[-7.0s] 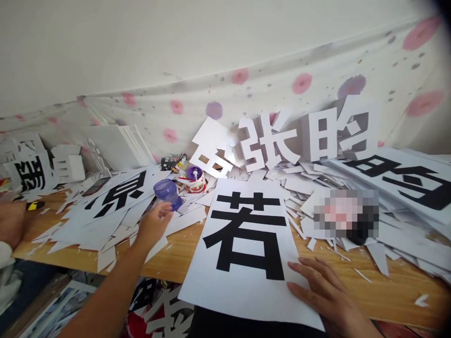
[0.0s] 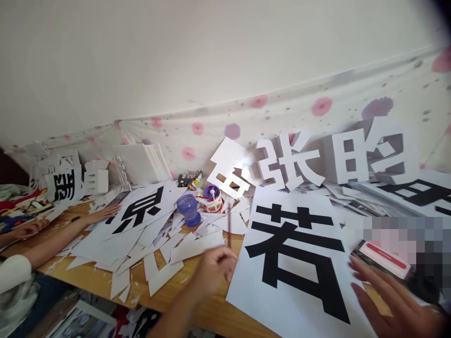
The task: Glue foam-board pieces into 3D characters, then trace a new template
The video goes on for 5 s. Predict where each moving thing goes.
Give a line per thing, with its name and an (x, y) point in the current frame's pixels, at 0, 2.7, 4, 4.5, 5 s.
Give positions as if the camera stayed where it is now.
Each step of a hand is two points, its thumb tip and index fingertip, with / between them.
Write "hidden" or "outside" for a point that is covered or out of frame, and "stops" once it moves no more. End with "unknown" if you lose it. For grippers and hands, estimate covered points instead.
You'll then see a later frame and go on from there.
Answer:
paper template printed with black 若: (295, 255) (298, 263) (383, 242) (289, 253) (288, 226)
red pencil with eraser: (230, 230) (359, 277) hidden (352, 220) hidden
blank white foam board: hidden (219, 185) (262, 290) (229, 241) hidden
left hand: (237, 259)/(235, 263) (185, 246)/(190, 236) (216, 234)/(222, 224) (227, 204)/(227, 198) (240, 205)/(239, 198)
right hand: (352, 282)/(346, 259) (346, 279)/(344, 269) outside (337, 230)/(339, 221) (329, 211)/(346, 216)

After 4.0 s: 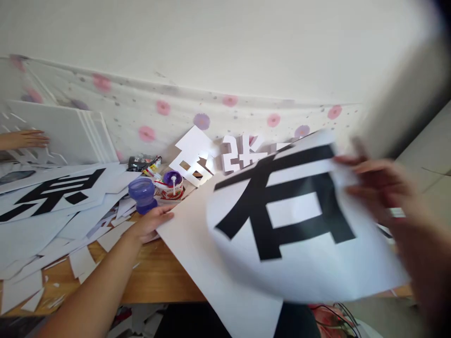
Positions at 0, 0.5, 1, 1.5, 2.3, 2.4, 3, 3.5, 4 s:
paper template printed with black 若: (292, 211) (238, 230) (240, 210) (235, 208) (228, 206) (227, 206) (234, 219) (236, 260) (241, 253)
red pencil with eraser: hidden (279, 203) hidden hidden hidden hidden (292, 216) (291, 260) (288, 256)
blank white foam board: (215, 258) (189, 223) hidden hidden hidden hidden hidden hidden hidden
left hand: (177, 216)/(183, 209) (191, 189)/(190, 184) (205, 190)/(203, 185) (200, 199)/(198, 191) (197, 198)/(192, 188) (197, 197)/(191, 188) (203, 206)/(196, 194) (207, 236)/(193, 219) (236, 278)/(245, 253)
right hand: (343, 187)/(346, 176) (271, 209)/(273, 203) (268, 196)/(277, 200) (268, 195)/(270, 199) (272, 193)/(276, 196) (272, 193)/(277, 196) (277, 216)/(284, 216) (281, 252)/(284, 258) (281, 249)/(283, 253)

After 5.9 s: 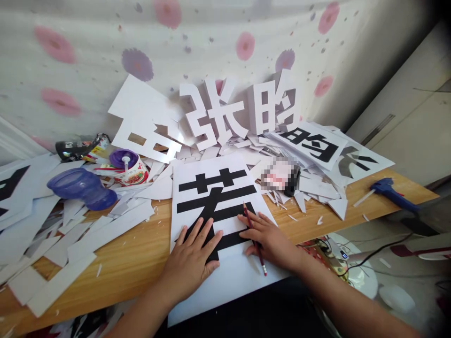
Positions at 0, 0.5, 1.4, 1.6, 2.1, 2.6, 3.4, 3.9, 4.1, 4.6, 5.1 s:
paper template printed with black 若: (220, 221) (221, 216) (214, 208) stops
red pencil with eraser: (255, 239) (278, 237) (244, 206) (244, 206) (243, 206) (244, 205) (247, 202) (249, 202) (247, 203) (245, 216) (246, 219)
left hand: (215, 258)/(223, 232) (225, 293)/(232, 246) (250, 283)/(263, 266) (249, 282)/(262, 265) (249, 268)/(259, 261) (249, 267)/(259, 261) (249, 270)/(260, 261) (249, 271)/(260, 263) (249, 270)/(259, 262) (248, 268)/(260, 258) (248, 267)/(261, 256)
right hand: (245, 255)/(239, 236) (267, 242)/(259, 236) (226, 204)/(227, 205) (227, 206)/(232, 210) (227, 208)/(231, 211) (227, 205)/(232, 209) (229, 202)/(233, 206) (230, 201)/(235, 205) (230, 201)/(235, 206) (226, 213)/(230, 218) (226, 215)/(228, 220)

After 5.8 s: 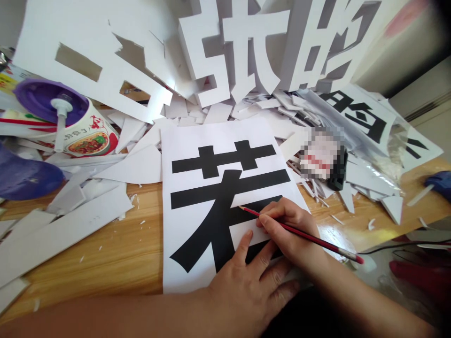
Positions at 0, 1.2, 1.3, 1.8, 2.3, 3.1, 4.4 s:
red pencil with eraser: (300, 234) (335, 229) (338, 229) (346, 225) (357, 223) (337, 220) (339, 220)
left hand: (287, 304)/(301, 284) (274, 299)/(297, 284) (275, 298)/(296, 283) (272, 295)/(297, 282) (266, 296)/(297, 283) (256, 274)/(288, 262) unknown
right hand: (261, 216)/(264, 226) (296, 208)/(296, 217) (298, 206)/(299, 216) (305, 205)/(310, 212) (321, 200)/(318, 201) (303, 202)/(305, 206) (308, 208)/(310, 212)

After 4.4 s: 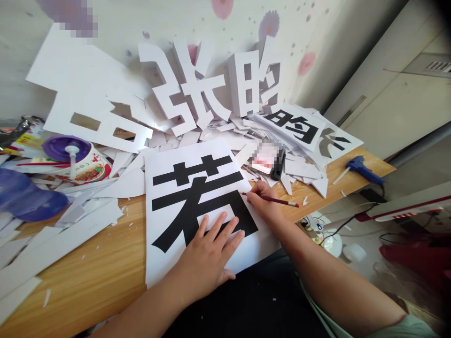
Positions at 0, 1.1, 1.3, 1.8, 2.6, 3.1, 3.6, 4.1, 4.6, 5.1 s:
red pencil with eraser: (270, 199) (276, 209) (277, 211) (285, 214) (297, 224) (296, 217) (301, 248) (297, 260) stops
right hand: (251, 195)/(253, 198) (255, 202)/(257, 207) (256, 204)/(258, 209) (260, 208)/(262, 215) (267, 219)/(272, 227) (272, 222)/(278, 228) (265, 236)/(270, 243) (263, 242)/(267, 252) stops

